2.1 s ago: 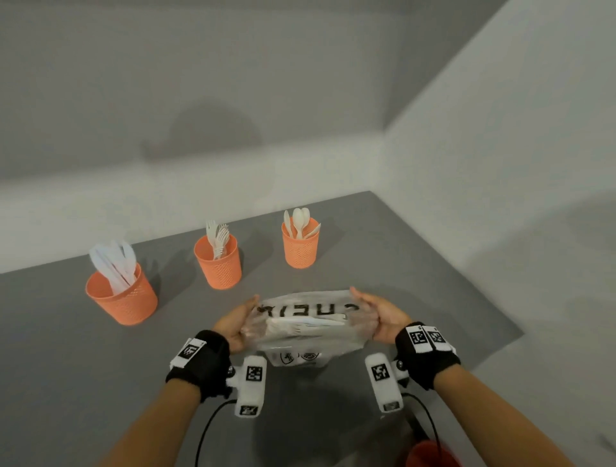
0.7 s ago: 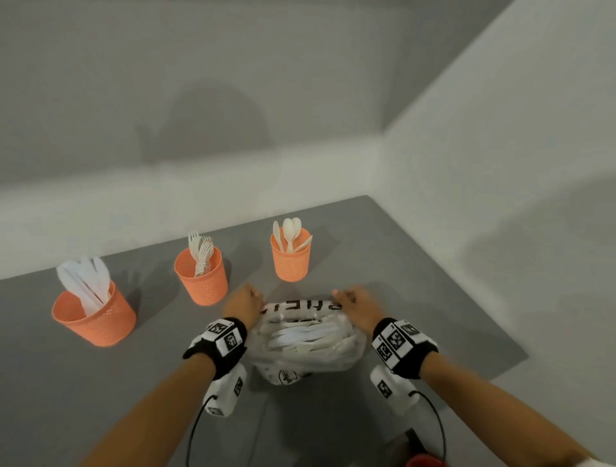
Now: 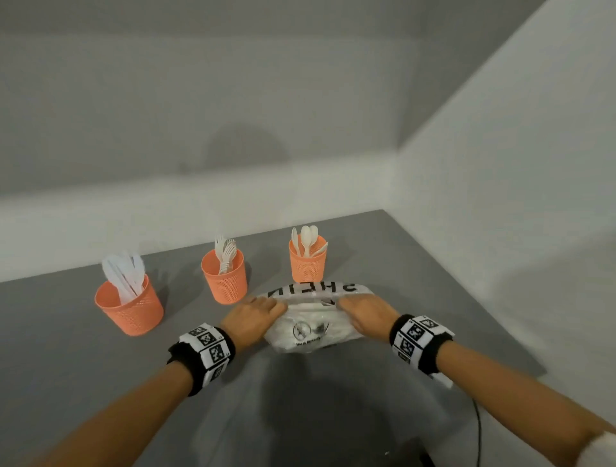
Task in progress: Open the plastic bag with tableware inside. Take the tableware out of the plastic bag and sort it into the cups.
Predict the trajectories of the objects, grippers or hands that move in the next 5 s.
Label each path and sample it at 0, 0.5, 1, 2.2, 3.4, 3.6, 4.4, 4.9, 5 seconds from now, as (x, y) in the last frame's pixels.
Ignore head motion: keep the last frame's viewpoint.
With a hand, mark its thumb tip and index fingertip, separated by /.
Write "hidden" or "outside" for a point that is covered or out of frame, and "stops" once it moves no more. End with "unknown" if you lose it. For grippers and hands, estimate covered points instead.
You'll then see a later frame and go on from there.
clear SHEIN plastic bag: (314, 318) (318, 317) (317, 325) (331, 316) (333, 312) (332, 314) stops
bunch of white plastic cutlery: hidden hidden hidden (315, 313) (308, 305) (309, 309) (315, 301) stops
left hand: (264, 346)/(283, 314) (285, 317)/(282, 306) (269, 346)/(274, 335) (288, 318)/(296, 278) (282, 308)/(291, 274) stops
right hand: (348, 310)/(339, 307) (343, 315)/(349, 305) (355, 358)/(356, 334) (326, 332)/(322, 296) (317, 322)/(324, 303) (314, 328)/(316, 303) (320, 327)/(323, 297) (322, 325)/(324, 296) (325, 322)/(327, 295)

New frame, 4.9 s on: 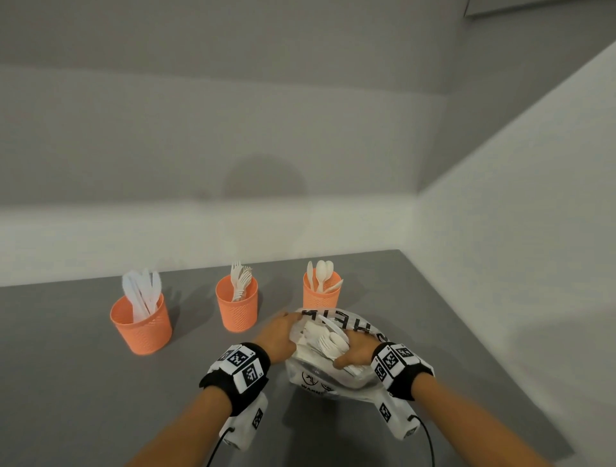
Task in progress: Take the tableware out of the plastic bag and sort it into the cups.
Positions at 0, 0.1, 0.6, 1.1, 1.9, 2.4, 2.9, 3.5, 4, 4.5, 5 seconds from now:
clear SHEIN plastic bag: (339, 358) (339, 358) (344, 359) (354, 369) (365, 359) stops
bunch of white plastic cutlery: (325, 340) (326, 339) (330, 337) (355, 325) (363, 310) (330, 310) (256, 318) (241, 331) (240, 326) (254, 320) (257, 315)
few white plastic knives: hidden hidden hidden hidden hidden hidden hidden hidden hidden (208, 317) (223, 290)
left hand: (290, 341)/(301, 311) (292, 341)/(301, 311) (303, 340)/(310, 309) (338, 318)/(339, 303) (328, 288)/(335, 285) (318, 325)/(343, 339) (273, 347)/(262, 364) (212, 297)/(214, 298) (214, 285)/(215, 289) (194, 286)/(203, 291) (246, 288)/(239, 293)
right hand: (331, 367)/(334, 335) (333, 364)/(338, 335) (337, 357)/(333, 346) (346, 342)/(346, 331) (346, 314)/(347, 305) (310, 306)/(319, 307) (234, 329)/(226, 328) (227, 346)/(215, 337) (227, 320)/(221, 332) (240, 319)/(237, 320) (246, 324)/(250, 318)

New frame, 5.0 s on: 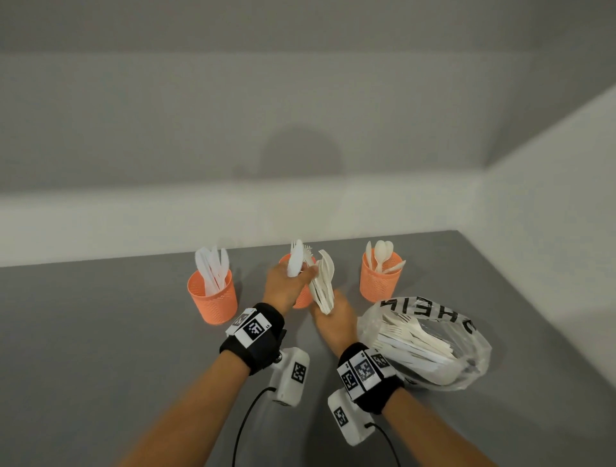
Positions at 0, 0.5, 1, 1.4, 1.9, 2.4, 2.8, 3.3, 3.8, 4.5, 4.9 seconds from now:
bunch of white plastic cutlery: (324, 294) (326, 305) (317, 298) (311, 292) (316, 289) (331, 286) (329, 289) (320, 299) (334, 303) (367, 294) (363, 292)
few white plastic knives: (294, 268) (311, 264) (294, 244) (295, 239) (245, 239) (187, 243) (210, 256) hidden hidden hidden hidden
few white plastic forks: hidden hidden hidden hidden hidden hidden hidden hidden (309, 290) (275, 222) (292, 261)
left hand: (315, 266)/(309, 272) (326, 258)/(316, 266) (314, 236)/(310, 256) (298, 232)/(298, 238) (227, 198)/(242, 208) (185, 214)/(198, 241) (215, 240)/(213, 236) (309, 272)/(309, 289) (305, 267)/(319, 279) (275, 211)/(271, 205) (290, 253)/(283, 255)
right hand: (314, 302)/(317, 296) (303, 305)/(309, 306) (295, 294)/(304, 300) (289, 294)/(301, 298) (297, 282)/(308, 295) (313, 273)/(317, 285) (313, 282)/(318, 295) (301, 291)/(295, 302) (311, 291)/(302, 291) (350, 278)/(341, 294) (344, 279)/(338, 296)

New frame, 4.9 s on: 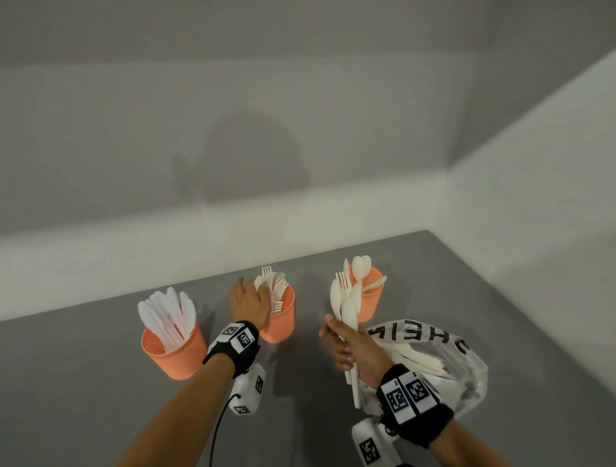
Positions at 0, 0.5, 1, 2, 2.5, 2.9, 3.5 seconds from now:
bunch of white plastic cutlery: (349, 327) (337, 340) (326, 338) (389, 286) (440, 249) hidden hidden
white plastic fork: hidden (325, 287) (294, 284) (268, 282) hidden hidden hidden
left hand: (262, 283)/(254, 285) (316, 278)/(324, 282) (298, 280)/(309, 289) (256, 276)/(261, 268) (284, 275)/(256, 255) unknown
right hand: (327, 314)/(323, 336) (309, 327)/(303, 343) (300, 321)/(295, 322) (372, 257)/(382, 286) (428, 213)/(427, 242) unknown

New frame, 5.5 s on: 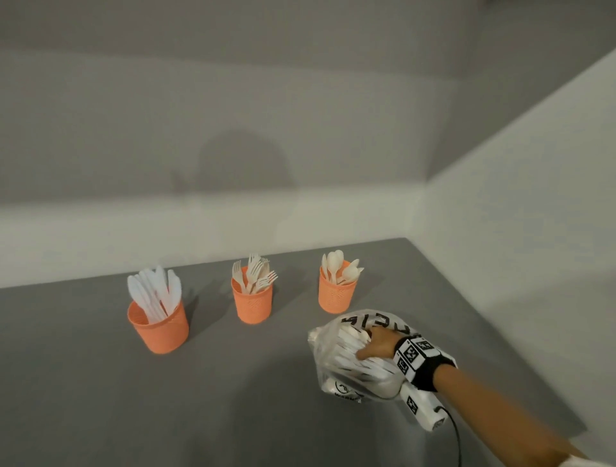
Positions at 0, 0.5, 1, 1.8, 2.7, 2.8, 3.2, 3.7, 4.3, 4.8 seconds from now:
clear SHEIN plastic bag: (364, 356) (364, 356) (369, 359) (379, 364) (379, 368) (382, 360) stops
bunch of white plastic cutlery: hidden hidden hidden (359, 347) (373, 306) (374, 299) (301, 308) (255, 320) (265, 314) (263, 318)

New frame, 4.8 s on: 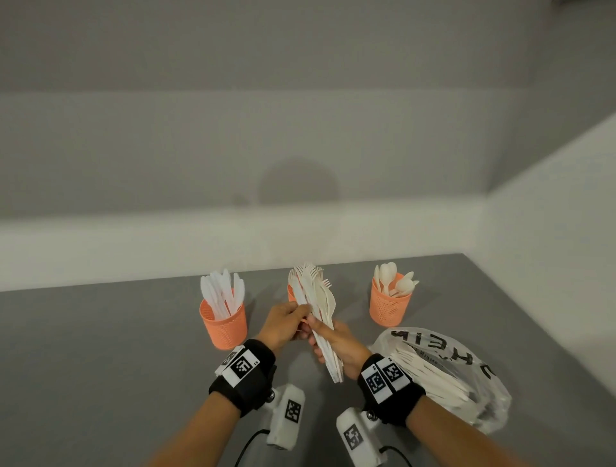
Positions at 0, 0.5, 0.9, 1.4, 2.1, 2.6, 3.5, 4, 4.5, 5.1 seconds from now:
bunch of white plastic cutlery: (320, 323) (321, 321) (323, 313) (336, 313) (330, 313) (331, 316) (331, 315) (329, 319) (320, 325) (335, 312)
few white plastic knives: hidden hidden (301, 310) (285, 311) (296, 309) (248, 304) (222, 285) hidden hidden hidden
few white plastic forks: hidden hidden hidden hidden hidden hidden hidden hidden (305, 302) (317, 296)
left hand: (310, 306)/(315, 317) (301, 305)/(313, 310) (304, 294)/(312, 306) (281, 290)/(294, 289) (315, 293)/(313, 303) (247, 269)/(256, 288) (222, 276)/(227, 270) (232, 281)/(222, 265) (296, 297)/(301, 302) (343, 302)/(331, 295)
right hand: (306, 315)/(306, 327) (312, 311)/(303, 317) (306, 309)/(304, 304) (319, 307)/(315, 313) (317, 300)/(308, 316) (319, 312)/(313, 318) (321, 319)/(311, 317) (321, 325)/(316, 325) (310, 329)/(302, 325) (322, 313)/(322, 317)

